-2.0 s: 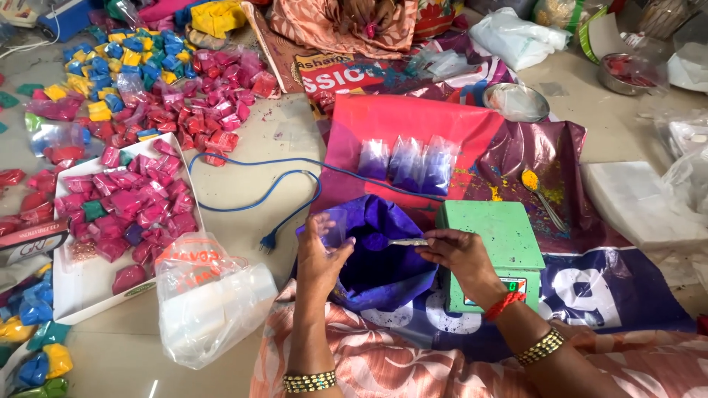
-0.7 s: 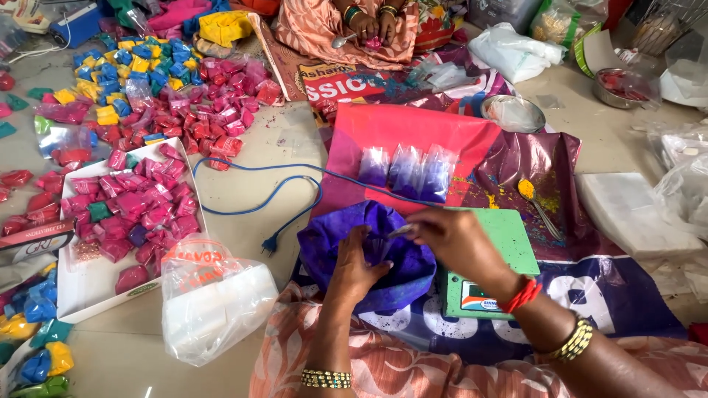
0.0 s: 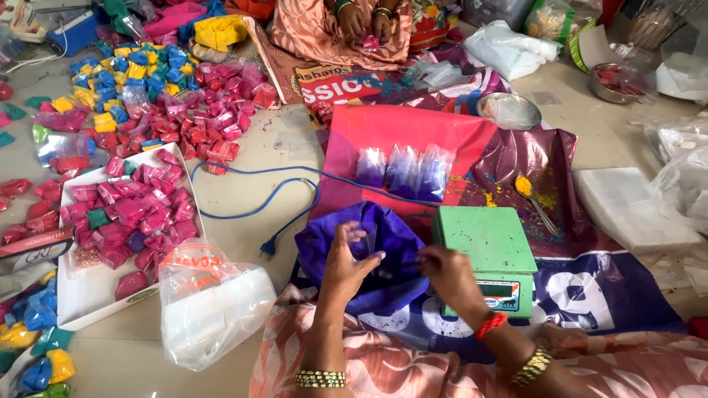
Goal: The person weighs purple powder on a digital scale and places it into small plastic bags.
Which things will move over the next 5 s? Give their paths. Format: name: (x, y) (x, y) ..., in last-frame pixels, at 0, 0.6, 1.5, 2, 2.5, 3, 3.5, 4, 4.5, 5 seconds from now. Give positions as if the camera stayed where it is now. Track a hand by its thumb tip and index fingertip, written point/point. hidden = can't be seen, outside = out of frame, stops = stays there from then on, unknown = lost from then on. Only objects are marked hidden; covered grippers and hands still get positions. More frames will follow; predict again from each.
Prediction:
small clear bag of purple powder: (366, 243) (392, 254) (405, 260) (477, 226) stops
left hand: (383, 255)/(358, 225) (406, 274)/(391, 229) (418, 279)/(401, 232) (403, 261)/(377, 220) (400, 262)/(375, 223) (368, 239)/(354, 233) (367, 243)/(361, 239) (359, 245)/(357, 237) (348, 237)/(347, 231) (334, 233)/(332, 227)
right hand: (427, 260)/(420, 251) (398, 267)/(398, 253) (409, 258)/(409, 256) (484, 218)/(480, 214) (487, 249)/(486, 245) (531, 297)/(533, 288) (555, 281)/(556, 275) (553, 285)/(550, 277) (437, 265)/(429, 255) (416, 265)/(414, 260)

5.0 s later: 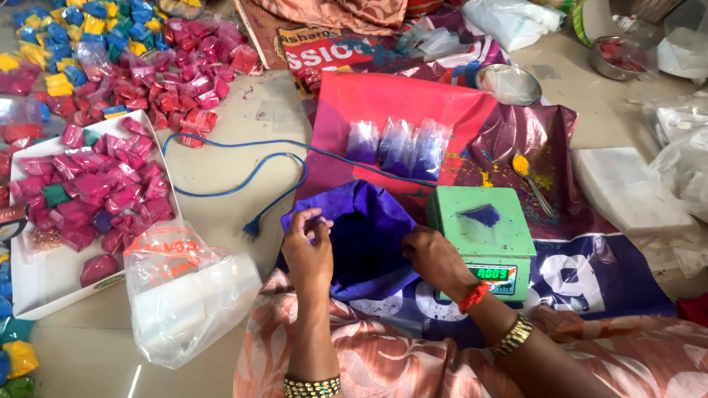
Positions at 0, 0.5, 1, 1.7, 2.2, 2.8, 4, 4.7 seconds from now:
metal spoon for purple powder: (393, 248) (393, 244) (392, 240) (535, 247) (524, 246) (515, 229) (562, 227) (549, 222)
left hand: (322, 220)/(319, 212) (325, 221)/(324, 214) (326, 223)/(325, 215) (323, 228)/(323, 221) (328, 228)/(328, 220) (330, 226)/(332, 218) (465, 231)/(455, 219) (505, 237)/(493, 225)
right hand: (408, 252)/(406, 247) (400, 241)/(396, 232) (419, 241)/(412, 233) (582, 270)/(572, 260) (564, 260)/(556, 253) (533, 259)/(528, 235) (601, 246)/(596, 237) (590, 240)/(582, 233)

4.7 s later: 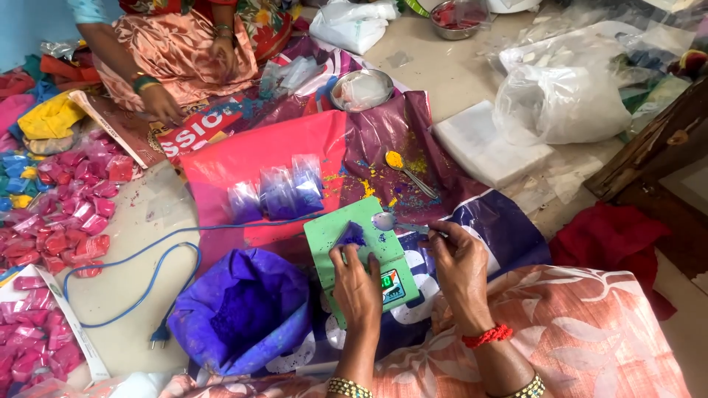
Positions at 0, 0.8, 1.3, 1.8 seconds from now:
left hand: (371, 256)/(356, 249) (364, 258)/(354, 248) (366, 254)/(353, 245) (353, 258)/(349, 254)

